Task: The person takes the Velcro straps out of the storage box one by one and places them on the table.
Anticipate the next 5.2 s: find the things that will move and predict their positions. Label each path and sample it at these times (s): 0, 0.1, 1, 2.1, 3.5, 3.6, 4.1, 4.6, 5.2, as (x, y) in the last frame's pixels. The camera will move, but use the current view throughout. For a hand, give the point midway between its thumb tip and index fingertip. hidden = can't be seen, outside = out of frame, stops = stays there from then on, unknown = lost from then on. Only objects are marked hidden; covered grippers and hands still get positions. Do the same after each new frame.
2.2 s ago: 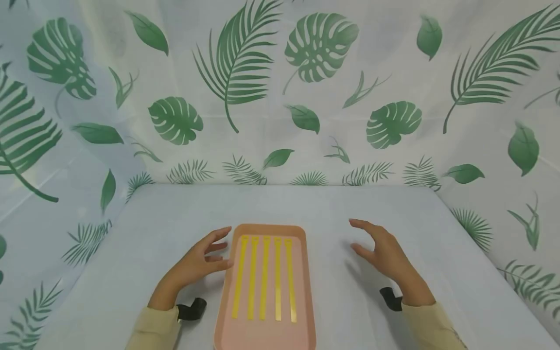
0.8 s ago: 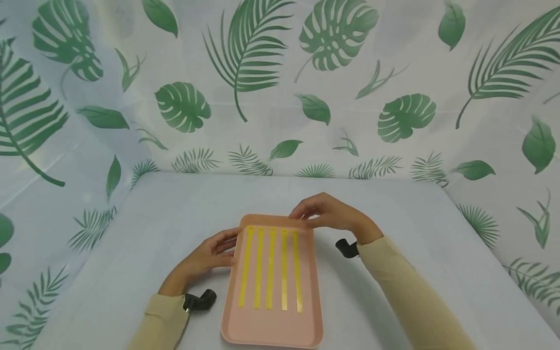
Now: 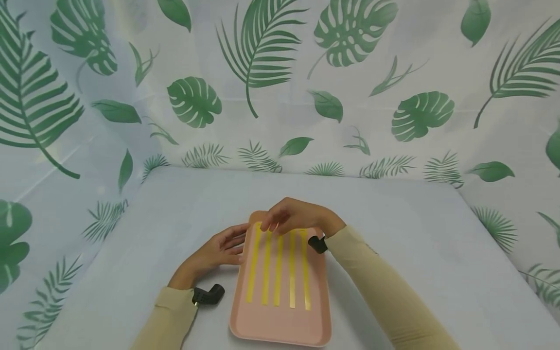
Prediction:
yellow Velcro strap: (254, 262) (254, 262) (253, 263) (248, 242) (320, 198) (326, 199) (344, 221) (344, 241) (341, 252)
right hand: (280, 230) (278, 231) (265, 247) (267, 229) (329, 205) (334, 206) (351, 221) (351, 239) (348, 248)

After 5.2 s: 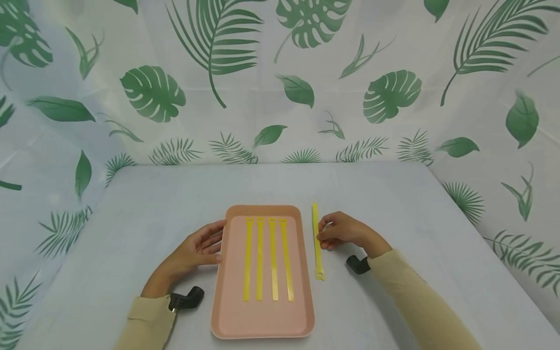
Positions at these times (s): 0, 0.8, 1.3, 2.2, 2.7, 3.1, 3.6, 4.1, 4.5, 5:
right hand: (327, 236) (329, 234) (324, 217) (296, 209) (280, 215) (267, 220) (257, 229) (255, 239) stops

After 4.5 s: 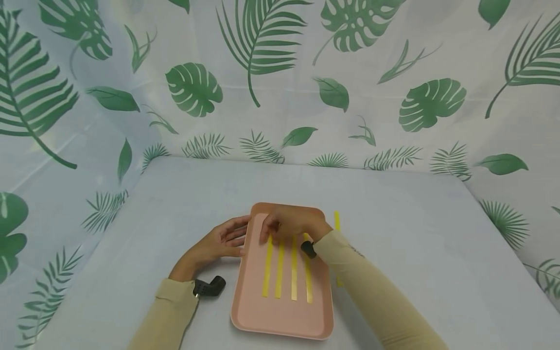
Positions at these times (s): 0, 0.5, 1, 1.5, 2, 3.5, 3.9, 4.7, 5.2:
yellow Velcro strap: (269, 257) (266, 257) (263, 253) (259, 233) (263, 221) (322, 200) (338, 206) (354, 228) (357, 243)
right hand: (278, 242) (280, 241) (277, 239) (276, 223) (281, 216) (332, 200) (348, 206) (362, 225) (364, 240)

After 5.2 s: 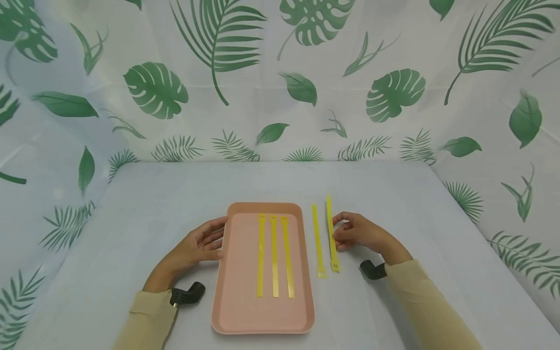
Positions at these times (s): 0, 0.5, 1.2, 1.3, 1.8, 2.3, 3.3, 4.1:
right hand: (340, 231) (342, 238) (345, 229) (344, 225) (333, 213) (317, 212) (285, 220) (264, 229)

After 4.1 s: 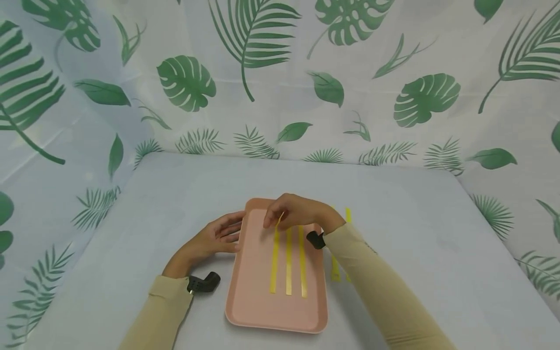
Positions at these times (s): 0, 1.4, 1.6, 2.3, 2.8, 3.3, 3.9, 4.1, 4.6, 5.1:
yellow Velcro strap: (275, 254) (272, 254) (270, 253) (270, 219) (279, 213) (286, 210) (299, 196) (306, 199) (325, 201) (343, 207)
right hand: (283, 227) (283, 239) (283, 238) (278, 216) (288, 209) (296, 208) (310, 201) (316, 200) (336, 203) (353, 207)

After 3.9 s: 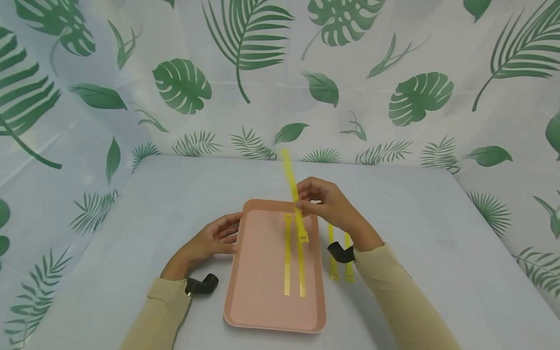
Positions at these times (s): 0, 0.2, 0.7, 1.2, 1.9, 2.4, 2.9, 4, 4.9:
yellow Velcro strap: (295, 196) (302, 199) (322, 201) (339, 206) (358, 215) (365, 232) (367, 245) stops
right hand: (306, 201) (312, 200) (333, 202) (349, 206) (368, 214) (373, 229) (373, 240) (376, 232) (351, 226)

